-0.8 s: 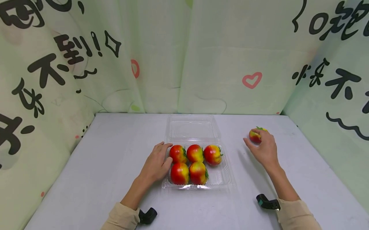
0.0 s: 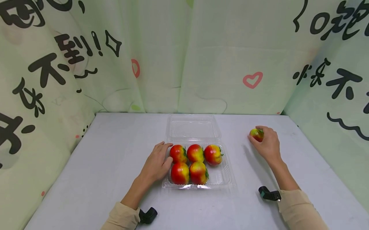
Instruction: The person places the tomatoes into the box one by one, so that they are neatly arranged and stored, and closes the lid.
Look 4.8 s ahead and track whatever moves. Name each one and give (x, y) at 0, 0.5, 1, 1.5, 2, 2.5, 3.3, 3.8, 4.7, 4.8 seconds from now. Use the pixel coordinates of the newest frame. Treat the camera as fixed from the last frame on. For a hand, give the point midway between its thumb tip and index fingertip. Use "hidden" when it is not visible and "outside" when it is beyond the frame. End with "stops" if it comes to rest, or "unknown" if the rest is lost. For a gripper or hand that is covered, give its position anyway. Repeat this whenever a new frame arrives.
red and yellow tomato: (257, 135) (257, 134) (260, 134) (260, 134) (261, 134) (257, 135) (251, 137) (249, 140) (242, 144) (240, 145)
right hand: (257, 132) (257, 132) (260, 133) (261, 133) (263, 133) (259, 134) (253, 136) (250, 138) (243, 142) (242, 144)

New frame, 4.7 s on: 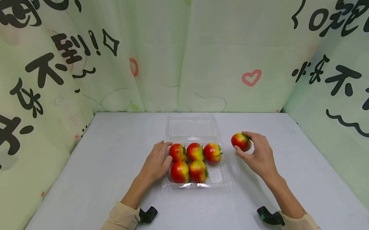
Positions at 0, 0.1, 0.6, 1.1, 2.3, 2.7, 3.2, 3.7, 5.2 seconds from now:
red and yellow tomato: (241, 142) (239, 143) (235, 146) (230, 150) (219, 165) (218, 167) (217, 170) stops
right hand: (243, 141) (241, 142) (238, 145) (233, 150) (222, 162) (219, 165) (219, 167) (222, 160) (223, 133)

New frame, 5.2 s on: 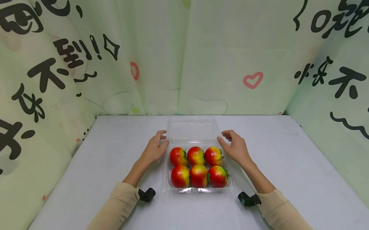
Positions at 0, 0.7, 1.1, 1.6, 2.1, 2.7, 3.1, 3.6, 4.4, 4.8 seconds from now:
clear plastic clamshell box lid: (193, 130) (193, 129) (194, 128) (195, 121) (196, 117) (198, 118) (200, 124) (200, 132) (199, 149) (199, 155)
left hand: (172, 135) (173, 134) (174, 135) (175, 131) (175, 129) (174, 130) (171, 132) (167, 134) (169, 146) (168, 154)
right hand: (224, 136) (224, 133) (224, 132) (225, 129) (227, 126) (230, 130) (231, 134) (232, 138) (241, 150) (241, 159)

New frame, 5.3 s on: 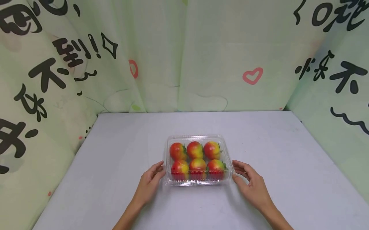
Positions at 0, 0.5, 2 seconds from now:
left hand: (169, 164) (173, 174) (174, 179)
right hand: (236, 167) (235, 174) (234, 178)

